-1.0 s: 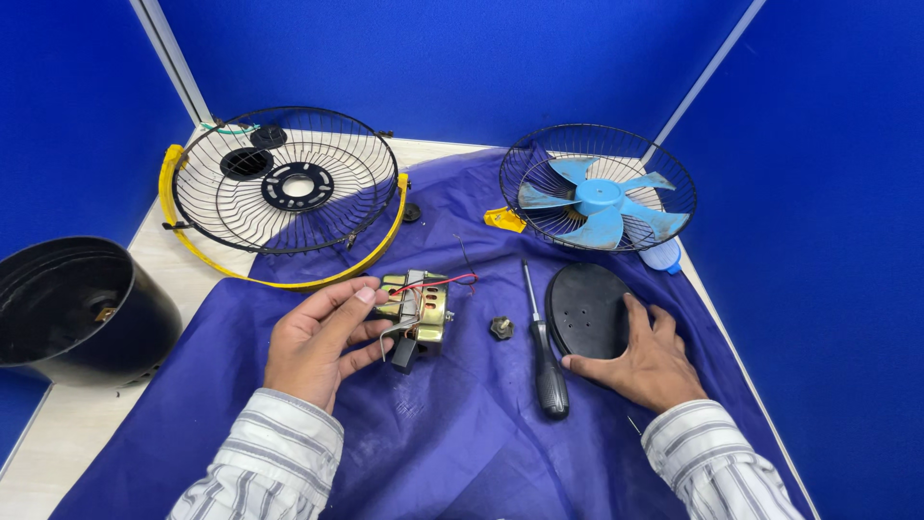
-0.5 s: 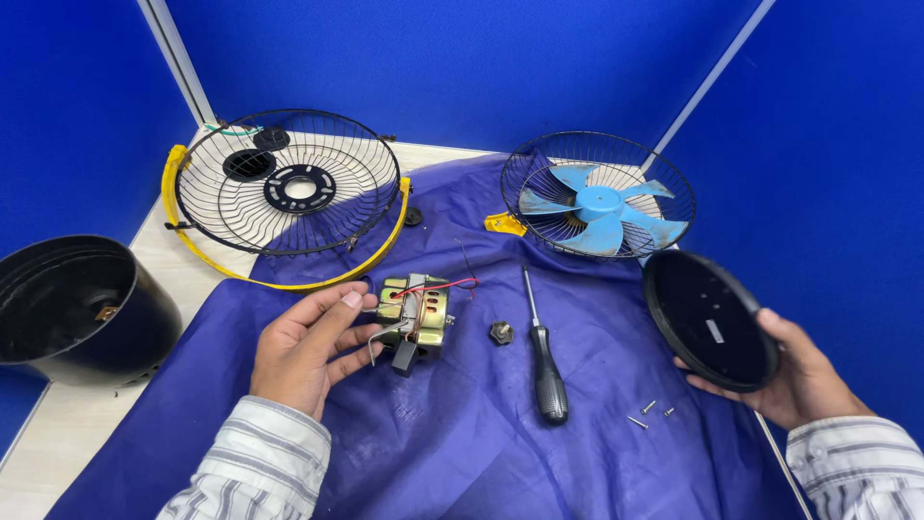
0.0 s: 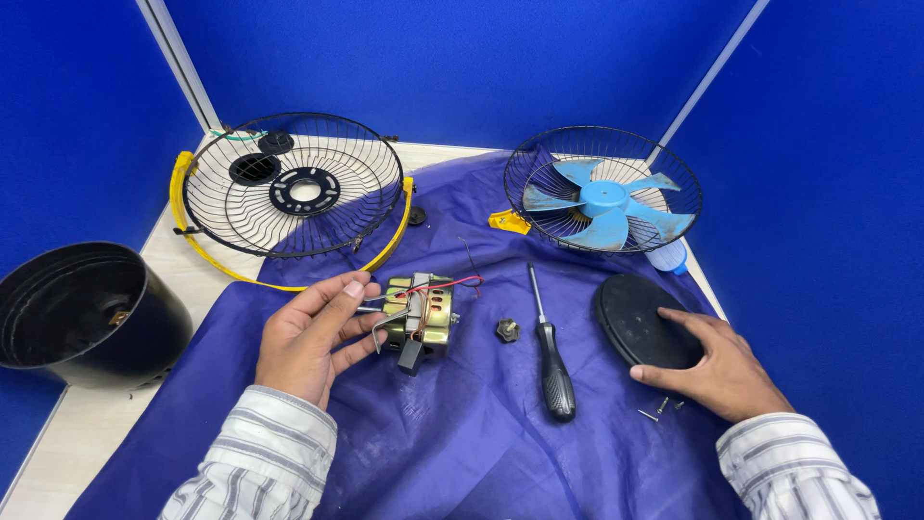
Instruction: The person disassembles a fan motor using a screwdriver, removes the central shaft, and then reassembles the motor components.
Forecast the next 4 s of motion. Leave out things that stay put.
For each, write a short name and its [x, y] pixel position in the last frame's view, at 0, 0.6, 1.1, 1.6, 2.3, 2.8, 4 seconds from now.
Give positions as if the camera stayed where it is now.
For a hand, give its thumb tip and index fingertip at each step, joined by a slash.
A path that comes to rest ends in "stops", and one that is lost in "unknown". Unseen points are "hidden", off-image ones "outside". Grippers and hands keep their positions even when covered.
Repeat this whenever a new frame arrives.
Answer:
black round base plate: [648, 325] [646, 339] [623, 321] [625, 312] stops
bent metal bracket: [396, 318] [399, 325] [407, 325] [406, 327] [460, 356] [474, 352] [493, 304]
left hand: [351, 288]/[367, 282] [353, 299]/[373, 289] [368, 296]/[384, 286] [364, 301]/[380, 292] [425, 325]/[437, 314] [443, 332]/[455, 321] [442, 363]/[397, 270]
right hand: [635, 377]/[666, 317] [705, 401]/[707, 398] [686, 425]/[672, 373] [674, 396]/[674, 390] [519, 330]/[509, 323] [478, 360]/[479, 322] [509, 324]/[508, 274]

